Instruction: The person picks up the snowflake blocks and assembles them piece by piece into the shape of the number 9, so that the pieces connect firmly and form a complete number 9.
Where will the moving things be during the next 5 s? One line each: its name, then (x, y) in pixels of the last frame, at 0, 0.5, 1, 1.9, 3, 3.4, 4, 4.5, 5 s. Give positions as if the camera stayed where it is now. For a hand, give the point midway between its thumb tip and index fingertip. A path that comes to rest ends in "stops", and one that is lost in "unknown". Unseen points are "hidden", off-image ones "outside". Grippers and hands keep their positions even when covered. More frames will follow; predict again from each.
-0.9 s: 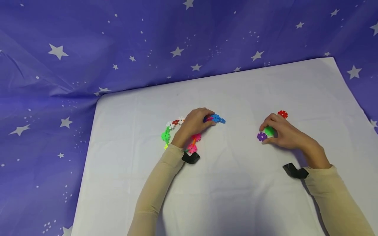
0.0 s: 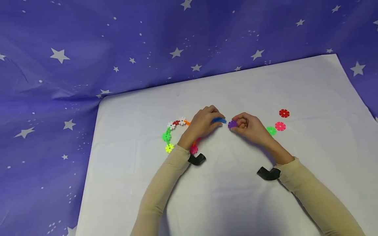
purple snowflake block: (233, 125) (230, 122) (227, 123) (226, 122) (226, 122) (226, 122) (226, 122) (226, 122) (223, 120)
green snowflake block: (271, 130) (271, 130) (271, 130) (271, 131) (236, 123) (235, 124) (234, 124) (233, 123) (230, 122)
right hand: (232, 126) (229, 123) (227, 123) (271, 132) (234, 124) (233, 124) (233, 125) (232, 127) (254, 123)

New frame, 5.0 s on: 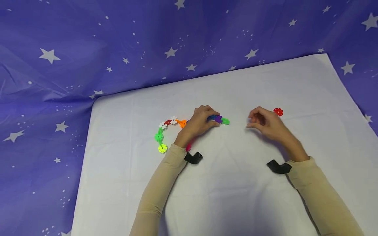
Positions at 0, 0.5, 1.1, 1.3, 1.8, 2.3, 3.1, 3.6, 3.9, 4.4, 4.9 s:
pink snowflake block: (269, 128) (270, 130) (240, 123) (234, 125) (232, 124) (229, 123) (228, 124) (232, 124) (231, 124) stops
red snowflake block: (278, 112) (278, 112) (278, 112) (278, 112) (278, 112) (278, 112) (278, 112) (278, 112) (277, 112) (255, 116) (238, 123)
left hand: (220, 120) (220, 122) (225, 122) (225, 122) (224, 122) (224, 122) (225, 121) (230, 125) stops
right hand: (249, 123) (267, 130) (239, 127) (234, 126) (229, 126) (227, 125) (274, 112) (283, 114) (281, 113) (259, 119) (241, 128)

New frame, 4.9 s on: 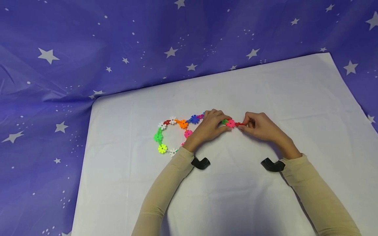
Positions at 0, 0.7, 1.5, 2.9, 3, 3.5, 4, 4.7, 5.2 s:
multicolored snowflake block assembly: (184, 124) (184, 124) (183, 124) (184, 123) (184, 123) (190, 124) (194, 123) (200, 123) (204, 123)
blue snowflake block: hidden hidden hidden (213, 122) (213, 122) hidden hidden hidden (211, 154)
purple snowflake block: hidden hidden hidden (218, 126) (217, 126) (221, 145) (215, 156) (208, 160) (209, 161)
green snowflake block: (225, 122) (224, 122) (224, 122) (223, 131) (223, 131) (226, 151) (217, 163) (208, 168) (209, 169)
pink snowflake block: (231, 123) (231, 123) (230, 124) (227, 136) (227, 136) (231, 156) (220, 170) (209, 176) (208, 177)
red snowflake block: (239, 124) (238, 124) (237, 123) (232, 141) (232, 141) (236, 163) (222, 179) (207, 184) (206, 186)
left hand: (231, 125) (231, 125) (231, 125) (162, 123) (161, 126) (163, 118) (166, 117) (172, 119) (175, 121)
right hand: (242, 129) (240, 129) (237, 128) (226, 130) (225, 131) (219, 140) (214, 149) (209, 152) (205, 116)

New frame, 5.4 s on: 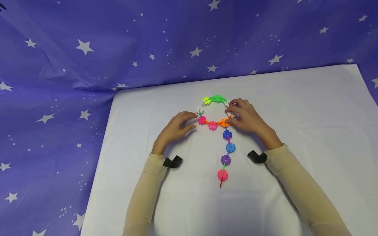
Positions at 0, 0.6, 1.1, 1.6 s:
multicolored snowflake block assembly: (224, 123) (229, 123) (232, 121) hidden
pink snowflake block: (223, 175) (219, 173) (217, 166) hidden
red snowflake block: (221, 184) (217, 179) (212, 169) hidden
left hand: (196, 122) (220, 168) (216, 171) unknown
right hand: (226, 117) (232, 116) (233, 113) unknown

